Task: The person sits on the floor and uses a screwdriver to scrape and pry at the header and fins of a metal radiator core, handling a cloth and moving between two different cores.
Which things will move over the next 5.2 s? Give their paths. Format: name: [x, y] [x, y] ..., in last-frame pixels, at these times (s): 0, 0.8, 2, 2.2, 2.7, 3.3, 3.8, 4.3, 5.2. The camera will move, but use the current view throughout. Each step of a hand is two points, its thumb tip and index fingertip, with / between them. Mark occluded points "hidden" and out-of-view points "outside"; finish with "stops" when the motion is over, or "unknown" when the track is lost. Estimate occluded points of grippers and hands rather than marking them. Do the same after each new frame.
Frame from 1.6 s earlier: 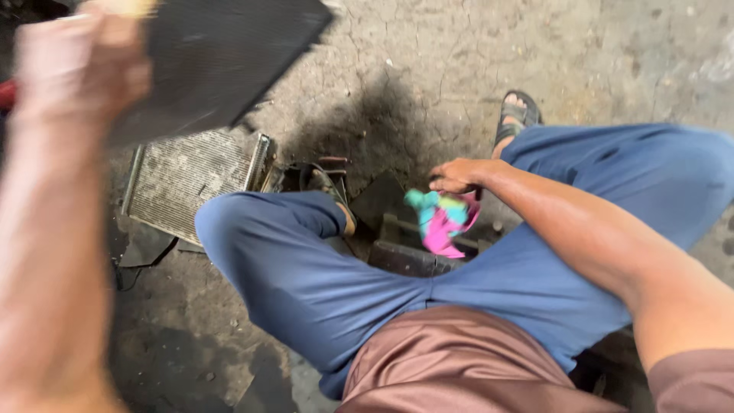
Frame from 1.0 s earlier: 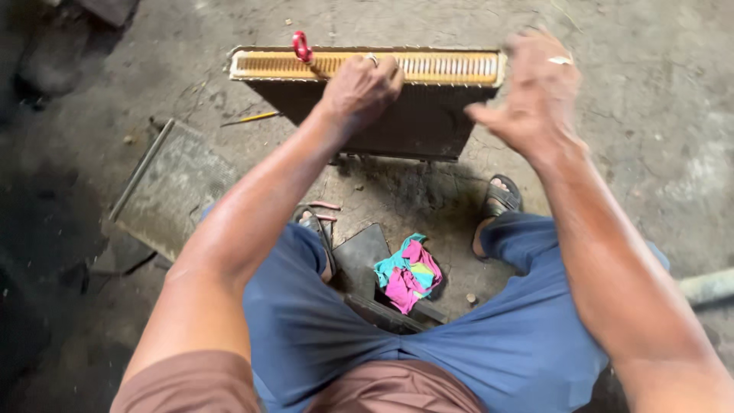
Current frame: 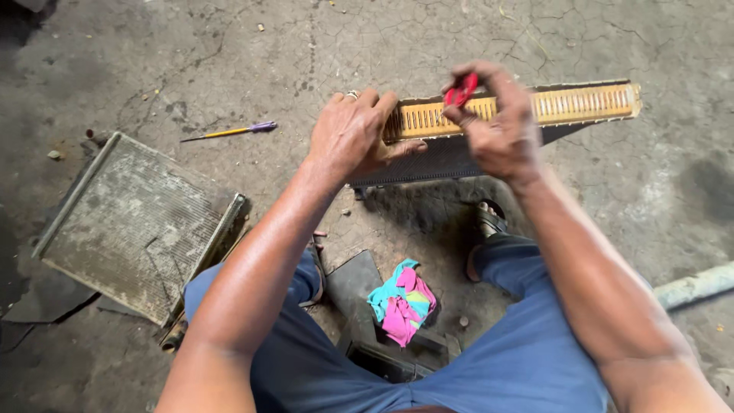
black radiator core with brass-colored header: [470, 140] [482, 131] [487, 123] [486, 126] [486, 126] [484, 137] [481, 130] [480, 126] [486, 135]
long thin metal rod with red handle: [460, 92] [464, 99] [462, 103] [465, 101] [473, 92] [488, 96] [521, 68] [505, 74] outside
left hand: [423, 148]/[390, 102] [446, 139]/[418, 92] [441, 135]/[419, 94] [442, 140]/[414, 98] [443, 140]/[418, 96] [442, 145]/[415, 104] [443, 142]/[415, 102] [444, 143]/[415, 98] [445, 150]/[420, 100]
right hand: [442, 105]/[451, 68] [456, 108]/[467, 73] [453, 115]/[456, 82] [461, 110]/[470, 75] [453, 104]/[465, 68] [475, 109]/[498, 68] [522, 81]/[549, 43] [492, 91]/[512, 49] outside

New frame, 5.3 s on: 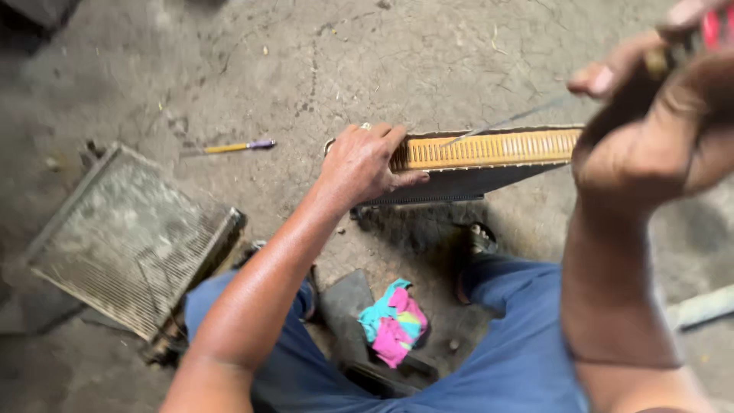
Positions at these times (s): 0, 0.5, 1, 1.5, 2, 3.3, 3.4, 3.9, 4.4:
long thin metal rod with red handle: [591, 89] [569, 87] [573, 87] [573, 87] [573, 86] [559, 88] [518, 69] [481, 128] [438, 139]
right hand: [676, 87]/[710, 15] [677, 84]/[665, 30] [713, 69]/[659, 30] [713, 71]/[663, 31] [716, 71]/[666, 29] [624, 67]/[607, 31] [519, 87]/[540, 45] [604, 42]/[560, 99] [443, 87]/[437, 125]

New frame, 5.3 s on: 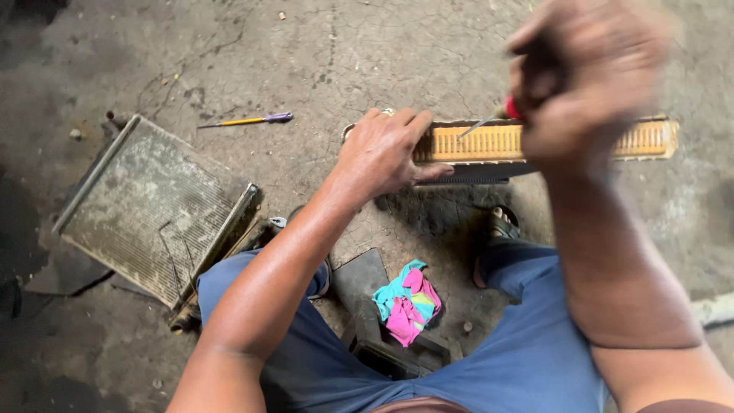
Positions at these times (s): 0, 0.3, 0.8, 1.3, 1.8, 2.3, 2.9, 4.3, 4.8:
black radiator core with brass-colored header: [482, 159] [477, 161] [480, 158] [480, 161] [481, 155] [482, 158] [481, 155] [623, 203] [623, 203]
long thin metal rod with red handle: [505, 111] [491, 119] [473, 128] [520, 118] [510, 120] [501, 123] [516, 114] hidden hidden
right hand: [522, 35]/[496, 81] [452, 61]/[442, 90] [474, 46]/[467, 73] [529, 31]/[506, 68] [454, 74]/[448, 95] [518, 18]/[493, 71] [538, 11]/[521, 67] [455, 80]/[446, 93] [497, 17]/[486, 36]

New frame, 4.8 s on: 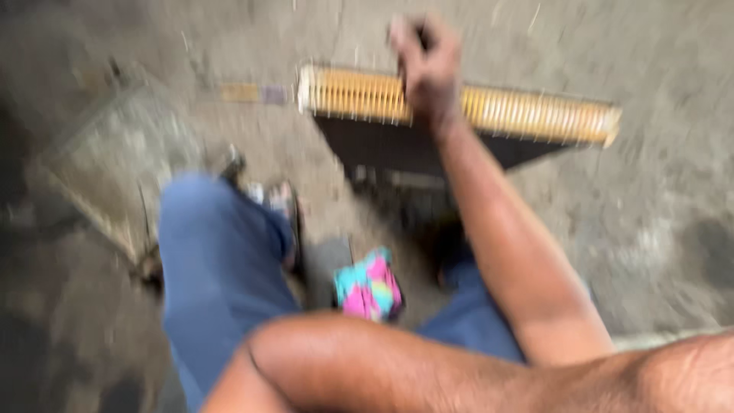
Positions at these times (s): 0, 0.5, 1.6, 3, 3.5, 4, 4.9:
black radiator core with brass-colored header: [436, 130] [436, 130] [403, 149] [406, 147] [403, 147] [405, 145] [402, 150]
right hand: [393, 28]/[389, 45] [371, 72]/[370, 85] [360, 18]/[358, 49] [365, 54]/[362, 82] [394, 19]/[384, 48] [405, 13]/[392, 51] [376, 47]/[371, 78]

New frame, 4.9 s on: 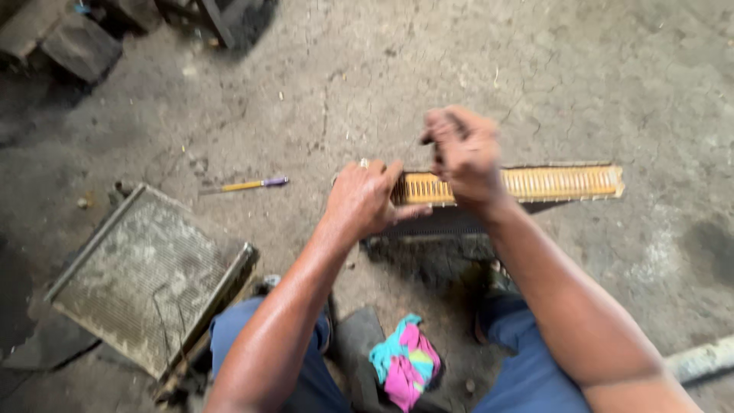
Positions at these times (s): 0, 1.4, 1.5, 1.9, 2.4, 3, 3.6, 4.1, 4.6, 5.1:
long thin metal rod with red handle: hidden hidden hidden [441, 173] [466, 159] [446, 171] stops
right hand: [439, 117]/[432, 143] [417, 126]/[415, 148] [420, 128]/[417, 154] [429, 103]/[428, 136] [509, 79]/[487, 116] [461, 104]/[444, 121] [464, 109]/[452, 135] [425, 126]/[421, 150] [421, 118]/[420, 144] [459, 96]/[445, 120]

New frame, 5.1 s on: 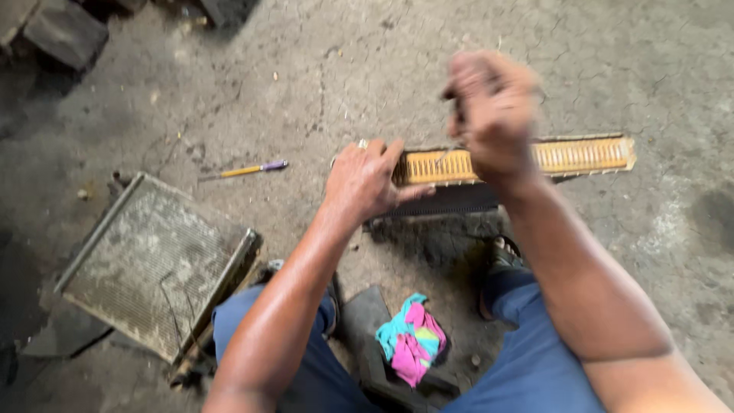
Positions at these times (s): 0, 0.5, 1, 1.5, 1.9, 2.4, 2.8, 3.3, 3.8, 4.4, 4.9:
long thin metal rod with red handle: [446, 157] [531, 140] [603, 157] [602, 156] [601, 154] [597, 154] [599, 158] [547, 160] [485, 156] hidden hidden
left hand: [428, 196]/[396, 155] [430, 192]/[396, 153] [432, 194]/[395, 157] [432, 194]/[394, 158] [432, 195]/[394, 159] [432, 195]/[393, 160] [432, 196]/[393, 160] [432, 196]/[393, 161] [432, 198]/[395, 161] [424, 197]/[396, 159] [437, 199]/[411, 162]
right hand: [456, 79]/[442, 105] [666, 43]/[621, 68] outside outside outside outside outside [723, 100]/[652, 147] [584, 66]/[546, 110] [415, 137]/[413, 142] [435, 109]/[422, 106]

